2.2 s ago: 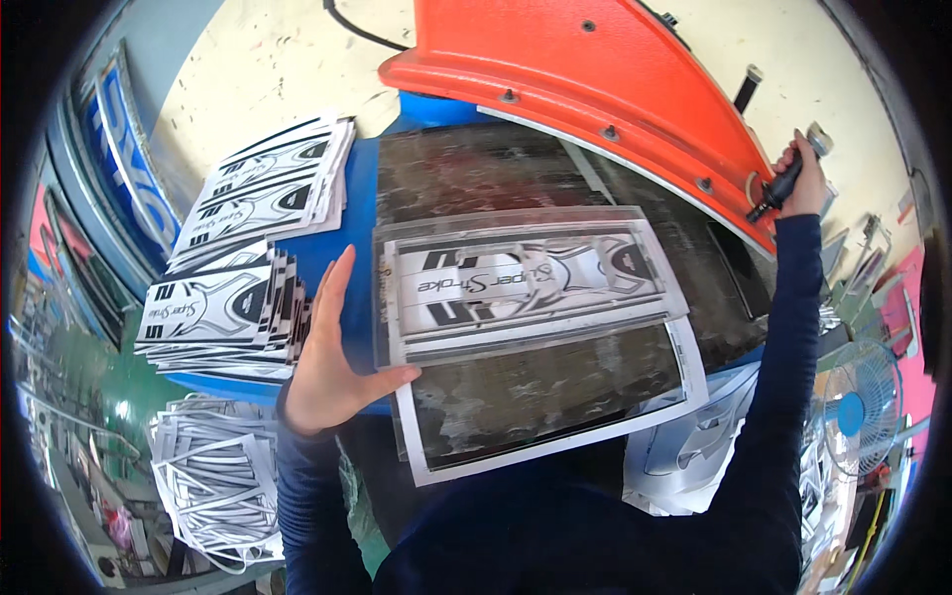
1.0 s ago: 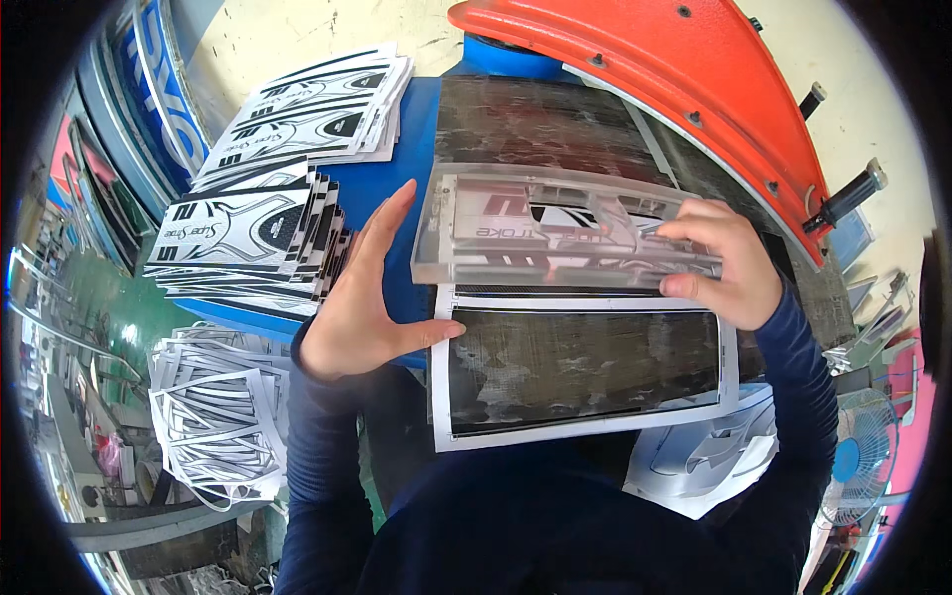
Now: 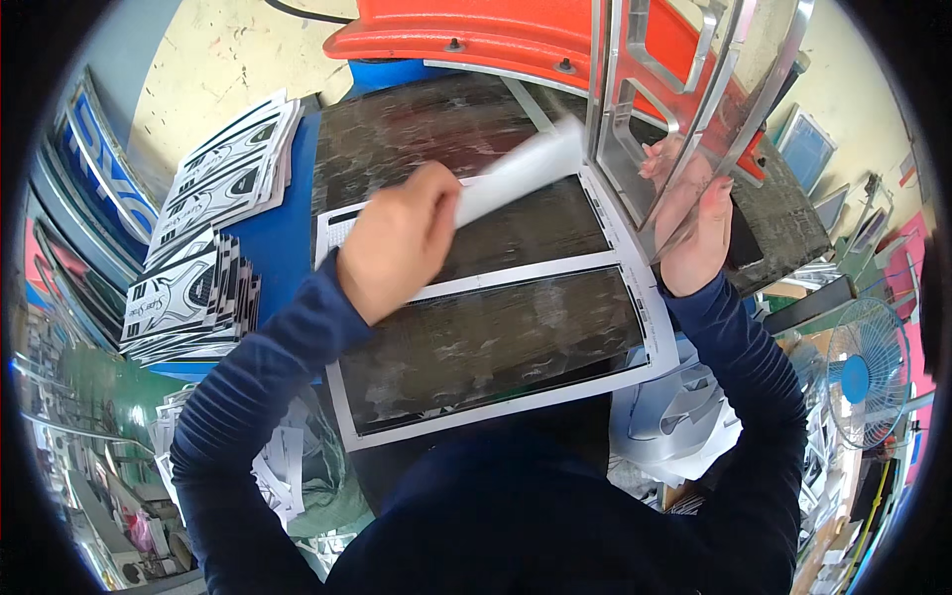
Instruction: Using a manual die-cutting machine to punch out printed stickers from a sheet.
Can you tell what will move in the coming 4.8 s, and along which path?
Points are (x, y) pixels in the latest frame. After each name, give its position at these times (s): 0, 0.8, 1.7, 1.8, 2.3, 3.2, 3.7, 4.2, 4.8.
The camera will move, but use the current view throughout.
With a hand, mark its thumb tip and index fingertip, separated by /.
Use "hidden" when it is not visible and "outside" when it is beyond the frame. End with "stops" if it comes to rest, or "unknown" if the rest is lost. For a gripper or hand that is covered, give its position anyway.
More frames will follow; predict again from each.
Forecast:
clear acrylic cutting die: (684, 112) (667, 88) (709, 141) (700, 147) (706, 109) (719, 111) (713, 120) (621, 82) (467, 232)
cut-out Super Stroke sticker: (506, 178) (124, 262) (171, 285) stops
white sheet border with cut-out windows: (491, 278) (491, 278) (181, 461) (179, 478) hidden hidden hidden hidden hidden
printed sheet with two Super Stroke designs: (223, 171) (223, 171) (223, 171) (223, 171) (225, 174) (225, 174) (437, 208) (471, 211) (471, 211)
left hand: (452, 214)/(451, 201) (122, 326)/(116, 301) (119, 478)/(106, 462) (108, 461)/(91, 444) (195, 237)/(197, 210) (169, 203)/(166, 201) (403, 282)/(444, 241) (387, 312)/(379, 217) (344, 355)/(305, 237)
right hand: (727, 182)/(661, 145) (750, 183)/(706, 127) (780, 226)/(737, 170) (767, 223)/(727, 173) (765, 236)/(717, 185) (770, 241)/(716, 187) (761, 246)/(712, 183) (671, 236)/(675, 177) (550, 307)/(557, 234)

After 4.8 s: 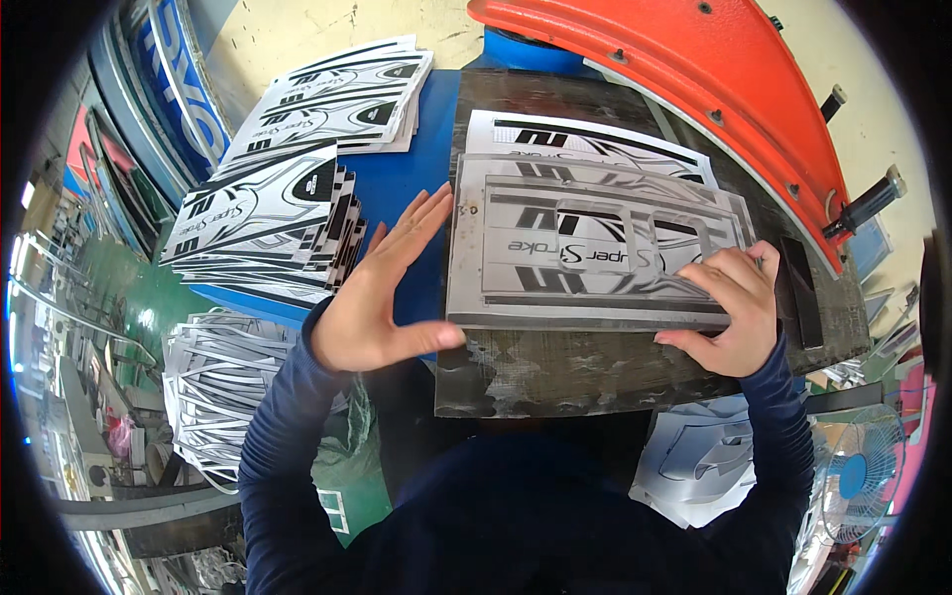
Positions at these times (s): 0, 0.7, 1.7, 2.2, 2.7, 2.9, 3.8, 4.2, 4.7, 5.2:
clear acrylic cutting die: (602, 245) (599, 256) (614, 274) (610, 274) (650, 269) (652, 268) (610, 259) (609, 255) (614, 264) (614, 264)
red swing arm of the cutting press: (699, 74) (699, 74) (699, 74) (699, 74) (699, 74) (699, 74) (699, 74) (699, 74) (686, 56) (673, 56)
left hand: (462, 336)/(446, 198) (461, 359)/(456, 212) (443, 350)/(418, 215) (434, 348)/(406, 219) (433, 350)/(406, 218) (438, 351)/(413, 217) (431, 359)/(451, 222) (434, 355)/(452, 219) (449, 334)/(425, 178) (447, 282)/(422, 155)

